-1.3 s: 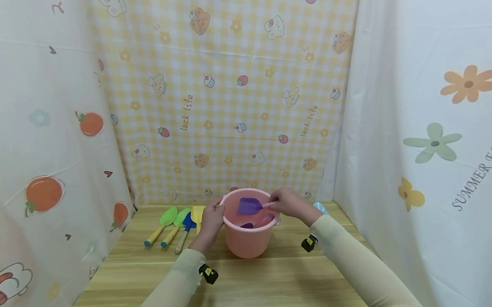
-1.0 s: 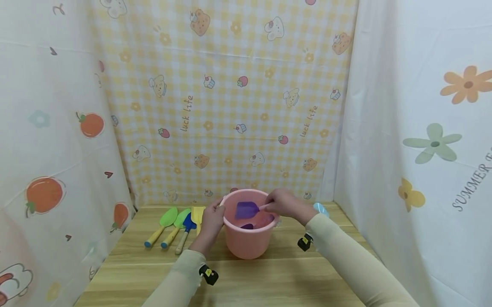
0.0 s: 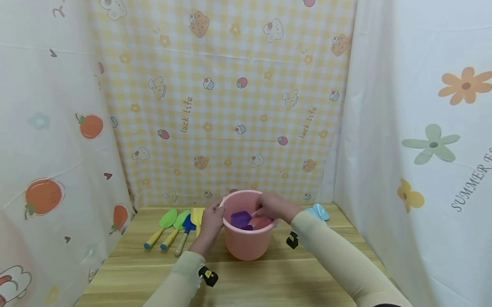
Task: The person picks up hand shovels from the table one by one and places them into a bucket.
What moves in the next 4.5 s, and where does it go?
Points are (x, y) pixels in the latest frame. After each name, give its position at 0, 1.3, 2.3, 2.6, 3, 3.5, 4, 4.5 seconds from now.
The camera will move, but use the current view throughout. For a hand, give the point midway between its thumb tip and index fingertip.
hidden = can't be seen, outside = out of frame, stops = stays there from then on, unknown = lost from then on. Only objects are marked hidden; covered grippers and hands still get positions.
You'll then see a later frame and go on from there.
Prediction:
purple shovel with pink handle: (247, 218) (249, 226) stops
right hand: (252, 218) (253, 225) (251, 224) (252, 224) (247, 211) (276, 196) (306, 208) (317, 223)

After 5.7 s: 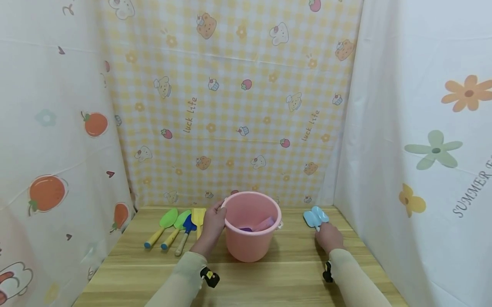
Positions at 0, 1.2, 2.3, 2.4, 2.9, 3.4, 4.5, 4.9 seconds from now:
light blue square-bladed shovel: (315, 223) (315, 224) (314, 224) (313, 224) (311, 221) (306, 216) (293, 203) (288, 200)
right hand: (318, 237) (319, 239) (316, 233) (316, 234) (314, 233) (310, 226) (297, 214) (294, 210)

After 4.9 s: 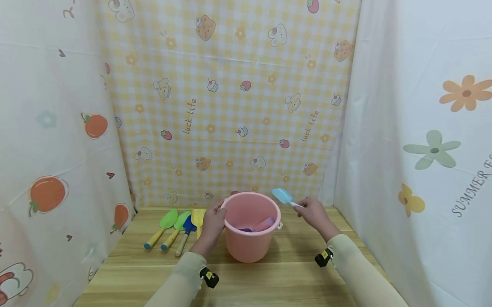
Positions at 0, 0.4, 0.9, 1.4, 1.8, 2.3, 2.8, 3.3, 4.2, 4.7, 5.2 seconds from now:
light blue square-bladed shovel: (288, 200) (282, 197) (274, 197) (268, 200) (264, 202) (259, 204) (255, 207) (250, 211) (249, 220) (249, 224) (249, 225)
right hand: (293, 211) (287, 208) (281, 208) (276, 209) (271, 211) (267, 213) (264, 213) (257, 214) (253, 221) (252, 224) (251, 224)

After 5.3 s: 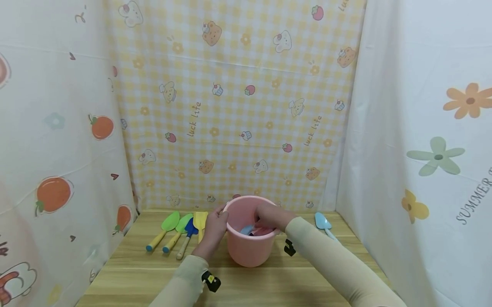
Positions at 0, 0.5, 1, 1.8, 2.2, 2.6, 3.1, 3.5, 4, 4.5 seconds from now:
right hand: (254, 229) (256, 230) (256, 226) (278, 206) (306, 213) (325, 224) (331, 230) (330, 233) (328, 237) (329, 239)

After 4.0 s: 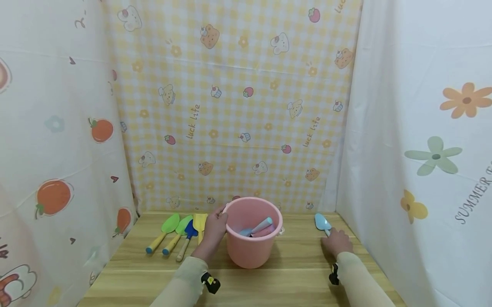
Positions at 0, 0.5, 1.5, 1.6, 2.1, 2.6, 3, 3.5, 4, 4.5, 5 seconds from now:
light blue pointed trowel: (325, 227) (325, 227) (326, 226) (326, 226) (326, 229) (325, 229) (321, 227) (316, 224) (307, 217) (299, 209) (295, 205)
right hand: (328, 238) (329, 240) (330, 241) (330, 241) (327, 243) (326, 244) (324, 240) (319, 235) (310, 228) (306, 221) (303, 216)

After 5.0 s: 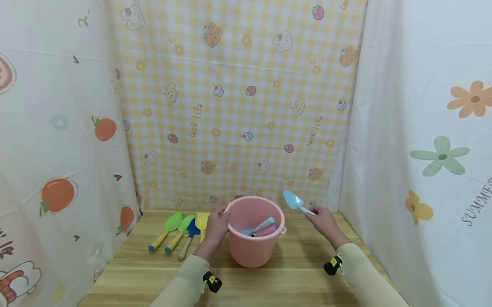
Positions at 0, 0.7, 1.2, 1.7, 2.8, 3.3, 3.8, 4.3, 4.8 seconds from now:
light blue pointed trowel: (298, 205) (294, 201) (290, 200) (284, 200) (274, 204) (270, 207) (266, 209) (262, 212) (260, 213)
right hand: (305, 216) (303, 212) (298, 211) (294, 211) (284, 213) (280, 214) (276, 214) (272, 215) (268, 215)

